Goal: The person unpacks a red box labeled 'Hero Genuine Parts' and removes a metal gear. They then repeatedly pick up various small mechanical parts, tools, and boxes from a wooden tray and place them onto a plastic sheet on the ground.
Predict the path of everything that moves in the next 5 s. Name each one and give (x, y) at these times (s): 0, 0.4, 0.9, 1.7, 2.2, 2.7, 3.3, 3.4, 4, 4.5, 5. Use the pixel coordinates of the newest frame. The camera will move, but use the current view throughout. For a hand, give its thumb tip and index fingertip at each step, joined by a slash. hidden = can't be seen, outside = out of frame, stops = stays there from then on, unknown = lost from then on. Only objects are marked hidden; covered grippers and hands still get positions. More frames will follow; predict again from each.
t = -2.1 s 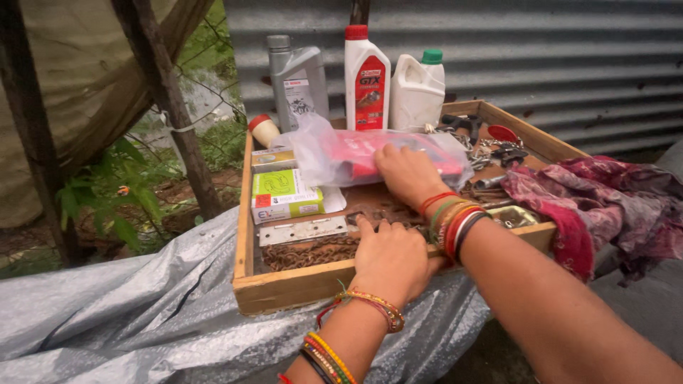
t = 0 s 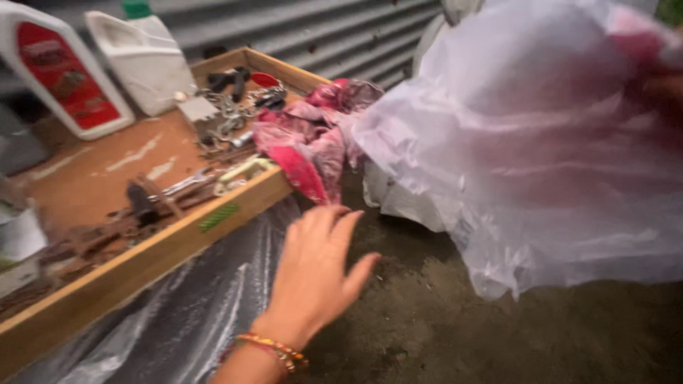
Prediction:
translucent plastic bag: (528, 160) (539, 230) (522, 264) (482, 271) (438, 277) (399, 284) (439, 273) (451, 269) (511, 262) (542, 263) (549, 247)
red Hero Genuine Parts box: (592, 123) (575, 215) (536, 263) (504, 271) (449, 275) (416, 299) (442, 270) (442, 266) (464, 264) (471, 289) (471, 289)
left hand: (372, 260)/(353, 212) (455, 297)/(409, 245) (484, 313)/(437, 283) (461, 327)/(424, 309) (394, 295)/(388, 295) (366, 290)/(360, 288) (359, 314)/(353, 313) (368, 319)/(363, 318) (396, 334)/(380, 325) (401, 335)/(385, 327) (418, 327)/(403, 318)
right hand: (634, 112)/(633, 108) (606, 207)/(607, 196) (556, 254)/(565, 246) (514, 287)/(524, 277) (472, 289)/(471, 288) (463, 308)/(471, 304) (500, 256)/(499, 253) (505, 239)/(502, 237) (521, 230)/(517, 227) (531, 263)/(527, 259) (561, 325)/(558, 322)

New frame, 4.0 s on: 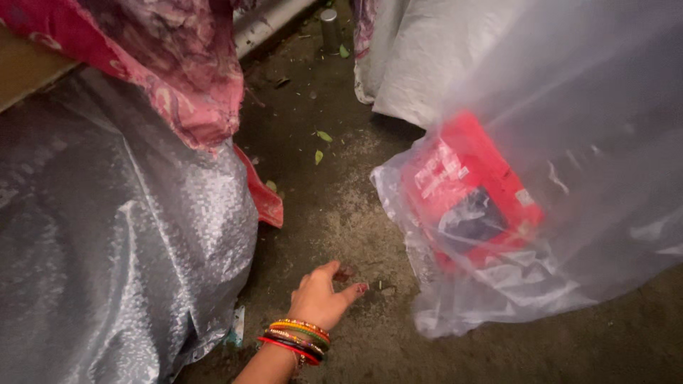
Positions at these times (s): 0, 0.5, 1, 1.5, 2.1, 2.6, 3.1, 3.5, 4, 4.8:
translucent plastic bag: (555, 192) (624, 192) (635, 159) (596, 269) stops
red Hero Genuine Parts box: (471, 192) (479, 225) (479, 225) (479, 225) (485, 219) (439, 209) (371, 245) (368, 244) (372, 240) (367, 252)
left hand: (362, 288)/(346, 274) (369, 290)/(352, 276) (392, 282)/(377, 267) (376, 236)/(397, 241) (361, 229)/(385, 242) (346, 243)/(361, 250) (326, 251)/(331, 239) (316, 262)/(312, 248) (298, 246)/(295, 234) (312, 265)/(296, 240)
right hand: (581, 130)/(573, 125) (587, 188)/(581, 181) (616, 279)/(610, 273) (497, 295)/(497, 269) (480, 276)/(473, 259) (447, 239)/(445, 226) (400, 253)/(394, 241) (406, 238)/(406, 210) (429, 232)/(431, 213) (424, 255)/(426, 227)

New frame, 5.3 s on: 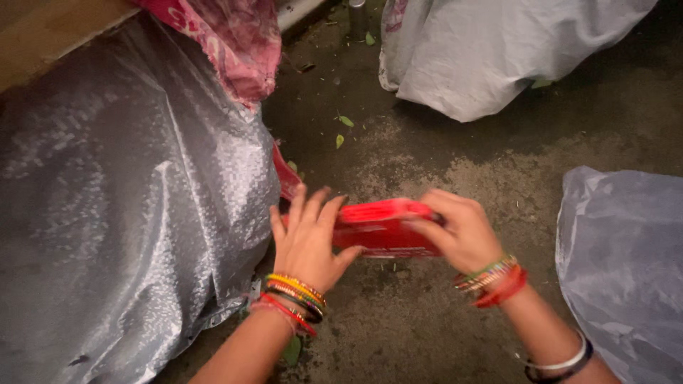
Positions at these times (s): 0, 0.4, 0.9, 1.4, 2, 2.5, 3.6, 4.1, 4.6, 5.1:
red Hero Genuine Parts box: (368, 227) (351, 243) (355, 260) (350, 272) (364, 245) (363, 243) (348, 251) (389, 236) (361, 240) (305, 218)
left hand: (358, 249)/(339, 195) (313, 237)/(313, 231) (281, 244)/(292, 244) (283, 246)/(293, 248) (319, 225)/(325, 217) (330, 226)/(323, 223) (299, 225)/(307, 217) (356, 236)/(357, 220) (324, 222)/(317, 215) (278, 195)/(257, 195)
right hand: (412, 222)/(414, 217) (421, 182)/(422, 162) (441, 240)/(434, 226) (432, 254)/(422, 248) (424, 259)/(403, 249) (426, 243)/(420, 219) (420, 253)/(406, 249) (425, 256)/(410, 245) (409, 254)/(405, 256) (401, 265)/(404, 256)

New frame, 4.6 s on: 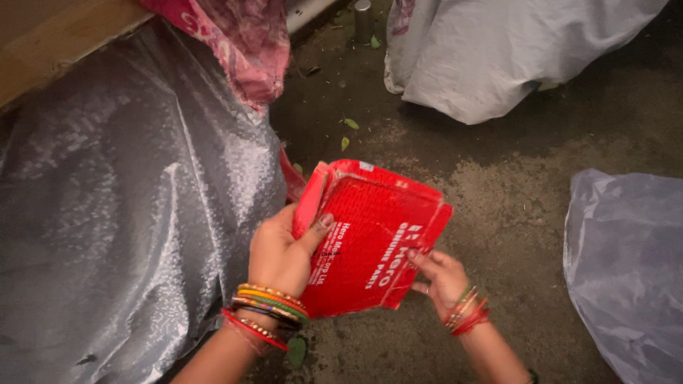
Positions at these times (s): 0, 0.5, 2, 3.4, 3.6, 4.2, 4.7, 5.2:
translucent plastic bag: (630, 269) (630, 269) (555, 224) (518, 246) stops
red Hero Genuine Parts box: (365, 239) (308, 216) (285, 200) (499, 157) (452, 181) (430, 171) (412, 183) (412, 183)
left hand: (327, 220)/(321, 213) (281, 193)/(260, 194) (261, 179)/(253, 172) (265, 216)/(272, 212) (273, 224)/(282, 221) (269, 244)/(278, 241) (253, 244)/(260, 230) (73, 283)/(55, 243)
right hand: (413, 254)/(410, 256) (406, 265)/(409, 256) (424, 278)/(433, 256) (539, 212)/(541, 201) (507, 219)/(502, 215) (467, 204)/(492, 204) (456, 195)/(468, 185) (333, 166)/(318, 111)

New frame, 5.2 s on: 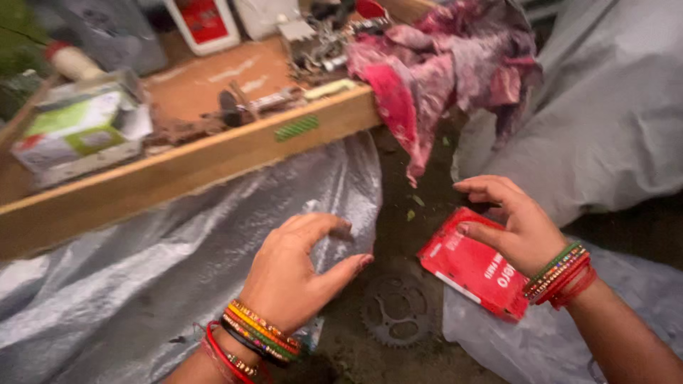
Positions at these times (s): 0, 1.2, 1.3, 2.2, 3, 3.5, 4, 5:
green and white carton: (73, 133) (73, 133) (73, 133) (64, 116) outside (586, 261) (573, 276) (588, 286)
left hand: (358, 261)/(341, 238) (159, 195)/(113, 141) (160, 191)/(117, 151) (148, 193)/(117, 166) (210, 199)/(165, 112) (424, 325)/(433, 255) (438, 343)/(448, 284) (309, 222)/(288, 154)
right hand: (468, 228)/(462, 192) (255, 134)/(251, 107) (224, 134)/(222, 108) (120, 107)/(111, 106) outside (645, 244)/(635, 243) (601, 267)/(601, 266) (418, 80)/(420, 60)

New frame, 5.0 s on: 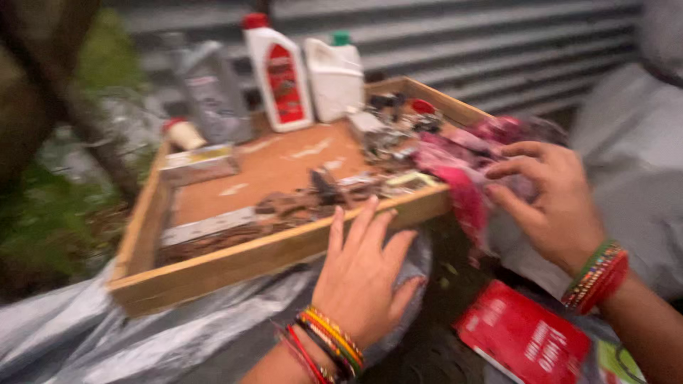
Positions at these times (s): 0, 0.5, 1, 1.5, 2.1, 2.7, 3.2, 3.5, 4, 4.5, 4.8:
yellow and silver carton: (200, 164) (200, 164) (212, 164) (224, 163) (272, 130) (506, 178) outside outside outside outside hidden
left hand: (417, 282)/(406, 233) (285, 255)/(253, 215) (299, 250)/(262, 218) (305, 253)/(268, 224) (299, 254)/(259, 234) (460, 244)/(437, 162) (610, 371)/(626, 295) outside/(655, 337) outside outside outside
right hand: (494, 188)/(495, 174) (265, 177)/(265, 154) (238, 172)/(233, 138) (246, 176)/(255, 143) (302, 148)/(320, 115) (528, 213)/(546, 166) outside outside outside outside (661, 339)/outside

